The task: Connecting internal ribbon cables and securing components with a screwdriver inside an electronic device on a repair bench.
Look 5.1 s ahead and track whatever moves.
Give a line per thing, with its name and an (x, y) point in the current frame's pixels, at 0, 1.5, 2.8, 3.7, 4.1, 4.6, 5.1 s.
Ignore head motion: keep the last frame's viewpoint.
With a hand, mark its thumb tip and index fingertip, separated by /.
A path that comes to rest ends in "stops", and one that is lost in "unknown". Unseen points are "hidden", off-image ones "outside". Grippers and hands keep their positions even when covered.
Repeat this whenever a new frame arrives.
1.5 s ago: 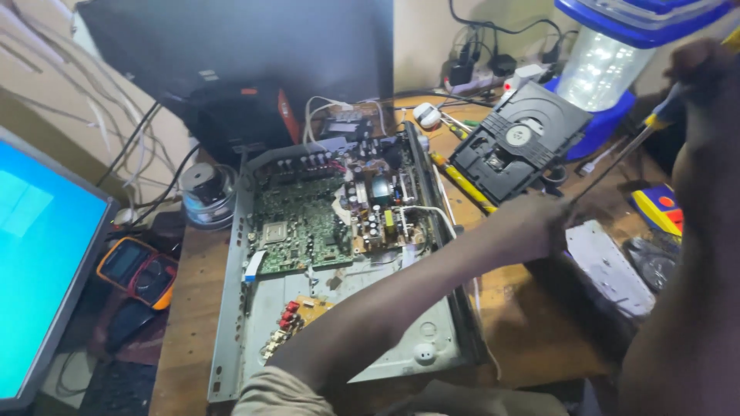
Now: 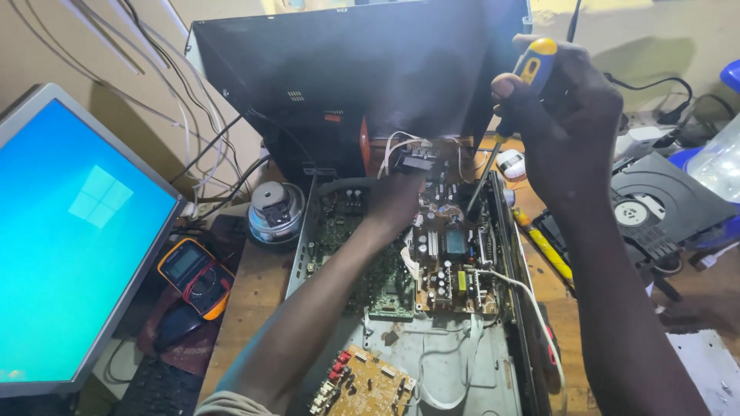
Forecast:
yellow and blue screwdriver: (506, 125) (497, 132) (479, 131) (463, 134) (464, 132) (464, 129) (453, 115)
right hand: (500, 76)/(513, 47) (492, 70)/(502, 41) (473, 81)/(487, 54) (447, 93)/(460, 80) (446, 93)/(459, 80) (446, 88)/(457, 75) (439, 76)/(451, 65)

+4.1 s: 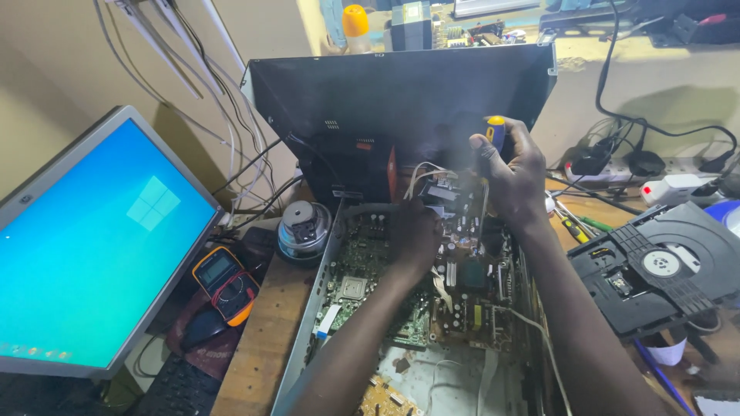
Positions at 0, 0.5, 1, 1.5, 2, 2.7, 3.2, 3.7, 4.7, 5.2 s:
yellow and blue screwdriver: (488, 171) (488, 169) (478, 155) (465, 163) (468, 168) (479, 163) (480, 160) (478, 158) (494, 158) (493, 148)
right hand: (472, 135)/(485, 122) (472, 131)/(483, 119) (466, 120)/(478, 109) (454, 134)/(468, 122) (452, 139)/(466, 132) (470, 135)/(482, 132) (476, 132)/(490, 130) (469, 134)/(481, 130) (489, 130)/(500, 126) (488, 118)/(496, 110)

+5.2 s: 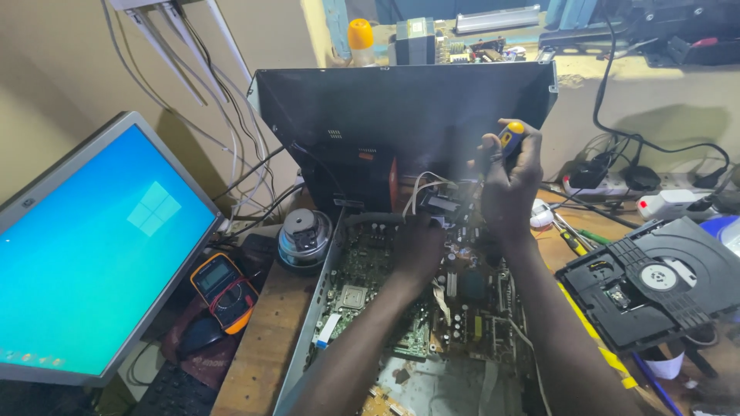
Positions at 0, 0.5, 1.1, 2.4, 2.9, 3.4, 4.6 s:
yellow and blue screwdriver: (496, 161) (497, 172) (498, 171) (457, 179) (449, 177) (451, 187) (452, 188)
left hand: (438, 236)/(432, 241) (444, 236)/(433, 239) (440, 245)/(436, 238) (441, 228)/(436, 223) (446, 202)/(449, 198) (453, 205)/(455, 201) (451, 210)/(458, 205)
right hand: (492, 132)/(499, 124) (487, 145)/(497, 142) (489, 143)/(500, 138) (425, 161)/(465, 156) (468, 182)/(438, 141) (438, 182)/(436, 142) (446, 156)/(482, 152)

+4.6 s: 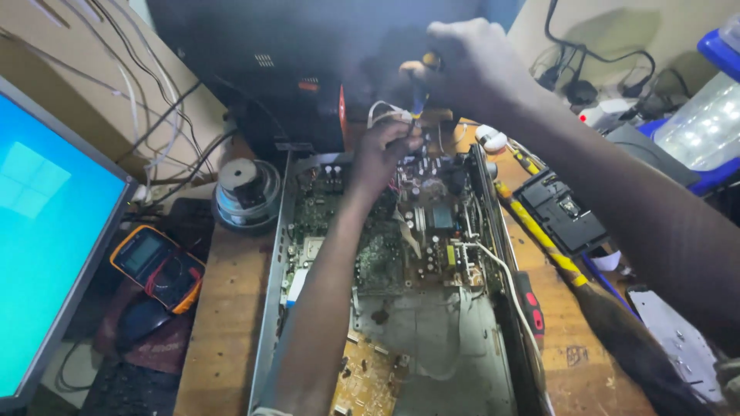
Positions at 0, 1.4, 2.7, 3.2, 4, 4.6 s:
yellow and blue screwdriver: (416, 111) (417, 109) (533, 79) outside outside outside
left hand: (418, 137)/(422, 131) (423, 120)/(422, 112) (392, 172)/(398, 162) (491, 169)/(482, 168) (663, 324)/(686, 335) (673, 348)/(676, 350)
right hand: (408, 71)/(449, 63) (444, 86)/(400, 50) (551, 53)/outside outside outside outside

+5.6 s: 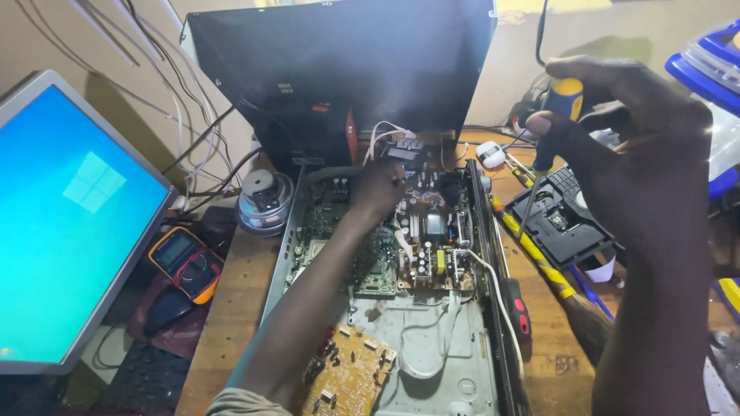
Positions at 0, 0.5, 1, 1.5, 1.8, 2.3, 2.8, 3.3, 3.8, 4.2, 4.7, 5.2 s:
yellow and blue screwdriver: (540, 169) (532, 154) (463, 135) (419, 120) (414, 121) (417, 131) (415, 141) (401, 128) (399, 121) (408, 126) (413, 134) (408, 135)
left hand: (397, 185)/(403, 184) (378, 184)/(395, 193) (387, 182)/(396, 189) (396, 187)/(400, 187) (397, 190)/(400, 188) (397, 189)/(399, 183) (397, 188)/(399, 182) (411, 147)/(405, 149) (407, 146)/(405, 141) (407, 144)/(413, 137) (407, 137)/(414, 133) (401, 156)/(409, 153)
right hand: (530, 117)/(552, 69) (522, 112)/(537, 67) (450, 98)/(458, 60) (416, 105)/(425, 73) (413, 108)/(420, 75) (415, 117)/(420, 87) (410, 133)/(409, 106) (374, 104)/(410, 86) (395, 89)/(396, 77) (407, 112)/(393, 92) (411, 101)/(423, 84) (399, 99)/(417, 91)

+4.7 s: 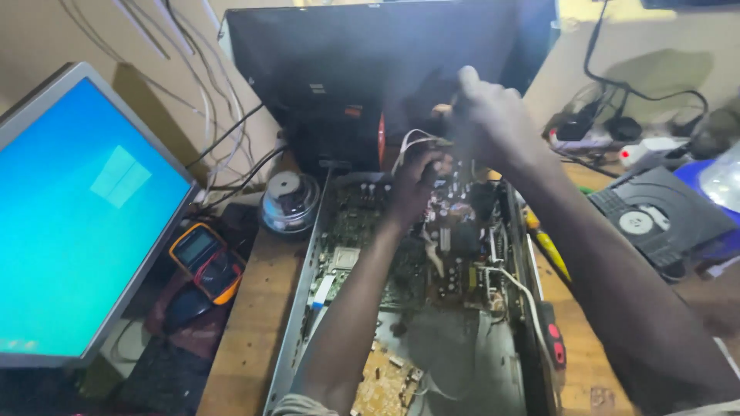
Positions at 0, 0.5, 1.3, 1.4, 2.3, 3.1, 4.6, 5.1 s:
yellow and blue screwdriver: (449, 150) (444, 151) (431, 158) (434, 160) hidden hidden hidden hidden
yellow circuit board with red sockets: (384, 384) (384, 384) (384, 384) (384, 384) outside outside outside outside
left hand: (441, 153)/(449, 148) (432, 172)/(439, 168) (395, 230)/(439, 206) (394, 240)/(432, 211) outside/(374, 339) (315, 358)/(305, 325) outside/(323, 370) outside/(329, 376)
right hand: (449, 117)/(465, 100) (440, 114)/(460, 107) (425, 139)/(449, 105) (439, 138)/(451, 101) (541, 291)/(549, 281) (431, 375)/(415, 345) (372, 346)/(371, 333) (371, 341)/(364, 323)

